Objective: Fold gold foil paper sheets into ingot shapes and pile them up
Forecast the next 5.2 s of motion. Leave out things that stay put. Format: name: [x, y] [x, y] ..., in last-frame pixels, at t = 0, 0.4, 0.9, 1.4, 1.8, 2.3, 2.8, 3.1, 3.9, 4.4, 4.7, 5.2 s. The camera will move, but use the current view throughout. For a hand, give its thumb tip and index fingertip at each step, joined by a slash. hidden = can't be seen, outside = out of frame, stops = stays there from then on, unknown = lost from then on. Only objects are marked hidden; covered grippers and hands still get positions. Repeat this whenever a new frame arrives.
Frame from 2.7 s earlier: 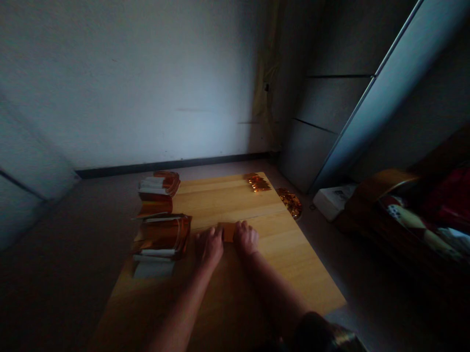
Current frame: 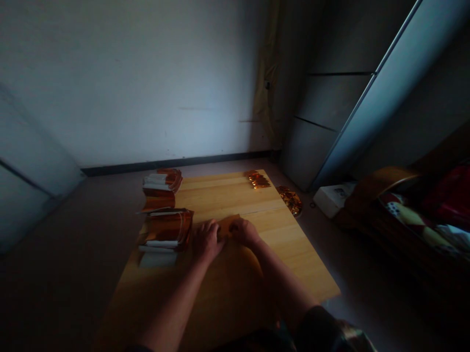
left hand: [224, 235]/[220, 230] [218, 237]/[220, 229] [214, 238]/[221, 227] [219, 235]/[220, 227] [219, 236]/[220, 222] [215, 237]/[218, 223] [215, 245]/[224, 241] [218, 238]/[221, 223] [216, 230]/[218, 226] [213, 234]/[219, 224] [212, 236]/[215, 226] [211, 238]/[214, 219]
right hand: [234, 230]/[229, 230] [235, 233]/[230, 230] [228, 236]/[231, 229] [244, 222]/[243, 213] [240, 227]/[237, 215] [244, 230]/[239, 230] [248, 238]/[238, 236] [244, 233]/[240, 228] [233, 237]/[232, 231] [234, 234]/[234, 227] stops

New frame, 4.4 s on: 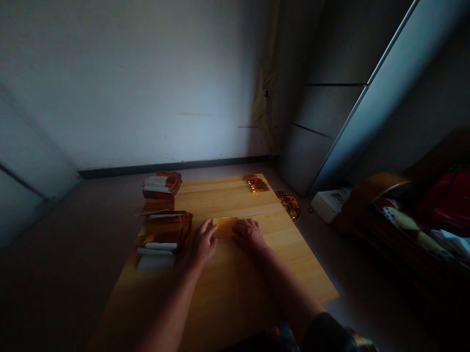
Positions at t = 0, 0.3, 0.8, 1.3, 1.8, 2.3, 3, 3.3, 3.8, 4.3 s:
left hand: [212, 237]/[218, 227] [210, 239]/[214, 230] [210, 241]/[213, 222] [214, 234]/[220, 229] [216, 234]/[221, 232] [214, 230]/[215, 221] stops
right hand: [233, 238]/[233, 231] [233, 237]/[233, 231] [233, 237]/[232, 230] [232, 237]/[232, 230] [234, 231]/[232, 231] [235, 221]/[235, 219] stops

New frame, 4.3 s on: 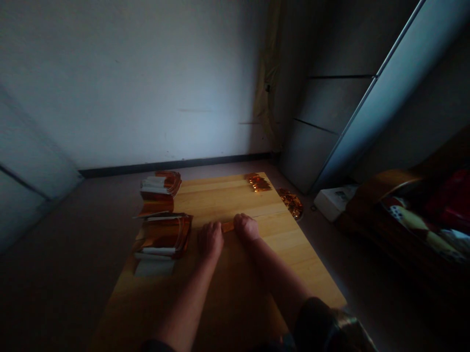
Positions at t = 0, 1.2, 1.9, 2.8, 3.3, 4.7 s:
left hand: [217, 229]/[219, 229] [218, 231]/[218, 230] [217, 232]/[220, 229] [214, 234]/[218, 231] [217, 234]/[218, 230] [218, 237]/[221, 239]
right hand: [237, 220]/[236, 222] [239, 227]/[237, 222] [245, 216]/[241, 212] [229, 230]/[226, 227] [237, 224]/[237, 213] [237, 232]/[234, 229]

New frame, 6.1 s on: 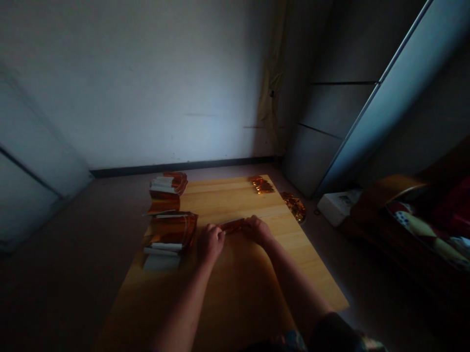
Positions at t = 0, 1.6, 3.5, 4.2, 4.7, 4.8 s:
right hand: [244, 227]/[245, 227] [242, 226]/[241, 224] [232, 228]/[230, 226] [232, 232]/[235, 224] [248, 221]/[252, 220] [246, 218]/[247, 217]

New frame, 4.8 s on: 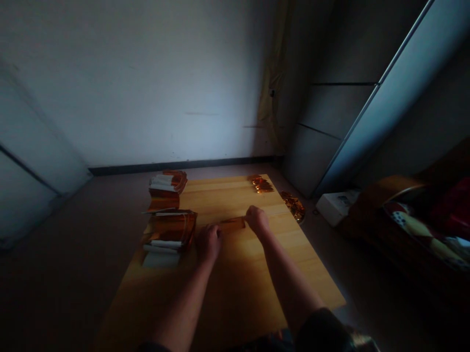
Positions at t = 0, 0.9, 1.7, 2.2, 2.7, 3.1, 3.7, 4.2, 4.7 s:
gold foil paper sheet: [231, 224] [230, 226] [233, 236] [232, 235] [231, 235] [230, 241] [231, 238] [230, 235] [228, 232]
left hand: [219, 232]/[221, 232] [218, 234]/[222, 225] [222, 239]/[225, 235] [220, 237]/[221, 220] [220, 239]/[224, 226] [216, 253]/[225, 244] [231, 256]/[233, 252] [226, 243]/[227, 242] [218, 240]/[225, 234]
right hand: [246, 217]/[246, 216] [241, 229]/[239, 227] [244, 232]/[245, 224] [246, 234]/[242, 234] [237, 242]/[239, 240] [236, 252]/[239, 242] [239, 248]/[239, 248] [240, 238]/[235, 232] [243, 240]/[235, 229]

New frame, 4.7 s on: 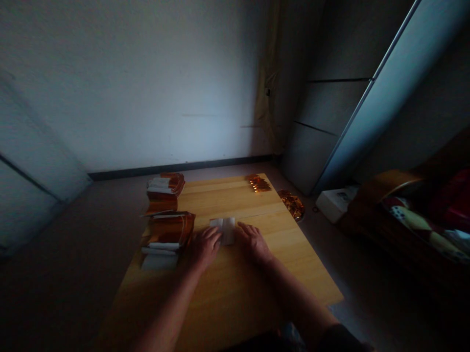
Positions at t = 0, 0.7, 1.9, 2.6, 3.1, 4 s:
gold foil paper sheet: [226, 232] [231, 233] [231, 237] stops
left hand: [216, 241]/[223, 234] [229, 241]/[230, 239] [224, 240]/[230, 236] [226, 240]/[231, 233] [228, 247]/[233, 237] [228, 244]/[230, 240]
right hand: [241, 240]/[233, 229] [239, 232]/[239, 218] [232, 237]/[229, 230] [239, 243]/[238, 240] [240, 253]/[236, 247] [238, 248]/[237, 242]

